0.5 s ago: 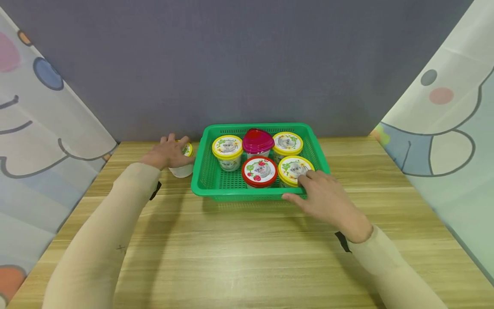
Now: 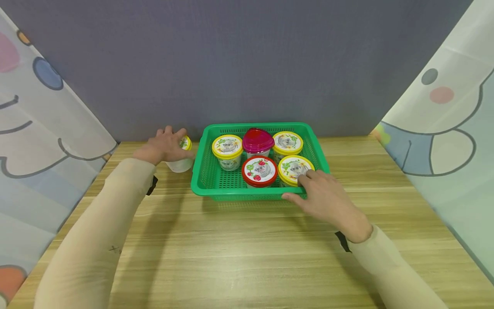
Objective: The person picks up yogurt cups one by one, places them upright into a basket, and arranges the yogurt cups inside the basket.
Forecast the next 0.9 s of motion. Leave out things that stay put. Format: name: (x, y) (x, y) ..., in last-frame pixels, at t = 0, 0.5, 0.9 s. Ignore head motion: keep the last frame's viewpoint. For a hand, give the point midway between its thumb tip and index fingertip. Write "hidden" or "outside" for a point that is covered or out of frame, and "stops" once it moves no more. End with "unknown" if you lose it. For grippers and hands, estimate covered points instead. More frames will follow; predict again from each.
yogurt cup with yellow lid: (178, 153) (179, 144) (184, 139)
left hand: (186, 145) (187, 133) (192, 129)

